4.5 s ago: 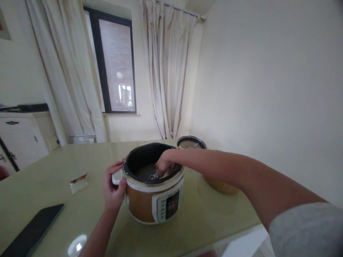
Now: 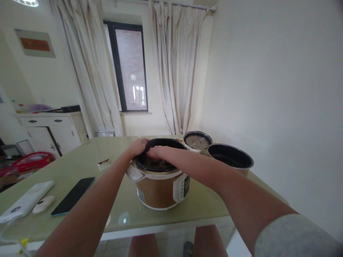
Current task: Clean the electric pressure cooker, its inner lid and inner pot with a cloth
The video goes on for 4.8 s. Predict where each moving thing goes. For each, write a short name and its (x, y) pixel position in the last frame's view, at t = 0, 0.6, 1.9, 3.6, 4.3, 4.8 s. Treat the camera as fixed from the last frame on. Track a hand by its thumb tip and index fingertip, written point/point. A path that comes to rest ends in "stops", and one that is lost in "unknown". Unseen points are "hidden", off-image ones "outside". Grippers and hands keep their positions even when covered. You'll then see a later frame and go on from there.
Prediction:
patterned beige cloth: (156, 163) (161, 146) (170, 159) (144, 160) stops
right hand: (151, 162)/(148, 160) (160, 156)/(160, 161) (173, 161)/(174, 154) (139, 169)/(145, 157) stops

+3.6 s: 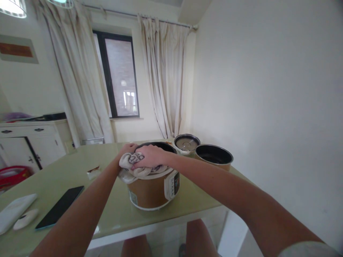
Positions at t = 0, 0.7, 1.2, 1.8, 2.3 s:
patterned beige cloth: (135, 163) (134, 164) (134, 164) (135, 163) (163, 159)
right hand: (131, 171)/(137, 160) (131, 171)/(136, 160) (133, 170)/(136, 161) (136, 171)/(137, 161) (162, 156)/(160, 159)

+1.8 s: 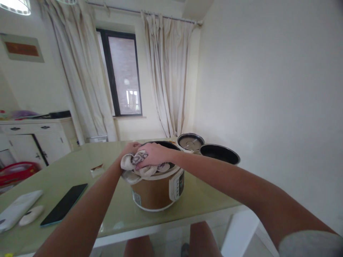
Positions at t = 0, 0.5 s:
patterned beige cloth: (138, 163) (167, 159)
right hand: (139, 171)/(141, 161) (165, 156)/(163, 159)

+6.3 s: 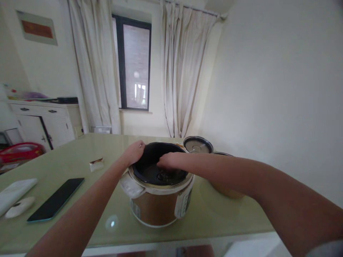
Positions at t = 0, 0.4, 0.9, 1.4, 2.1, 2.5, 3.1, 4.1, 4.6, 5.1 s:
patterned beige cloth: (167, 175) (157, 165) (165, 176) (159, 167) (152, 156) (169, 171) (160, 173) (171, 166) (171, 166) (140, 173)
right hand: (166, 169)/(162, 170) (150, 169)/(146, 170) (170, 177)/(162, 177) unknown

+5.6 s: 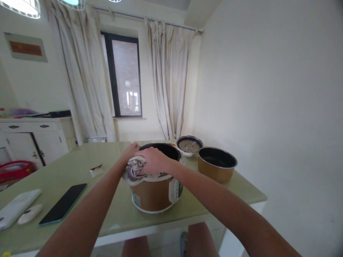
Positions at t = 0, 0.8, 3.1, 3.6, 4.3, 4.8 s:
patterned beige cloth: (138, 168) (156, 164) (161, 170) (161, 170) (162, 170) (147, 160)
right hand: (138, 175)/(137, 164) (156, 170)/(156, 168) (157, 169)/(159, 166) unknown

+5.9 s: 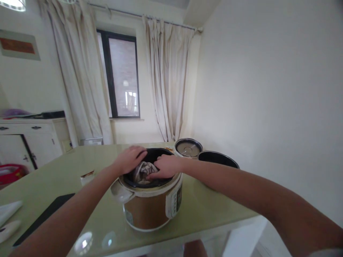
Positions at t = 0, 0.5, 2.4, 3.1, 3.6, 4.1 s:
patterned beige cloth: (144, 172) (151, 184) hidden (144, 176) (164, 158) (146, 176)
left hand: (147, 155)/(146, 157) (163, 178)/(170, 175) unknown
right hand: (145, 178)/(155, 172) (157, 197)/(163, 182) (154, 194)/(163, 180) (155, 193)/(164, 181) (162, 190)/(164, 180) (166, 188)/(165, 180)

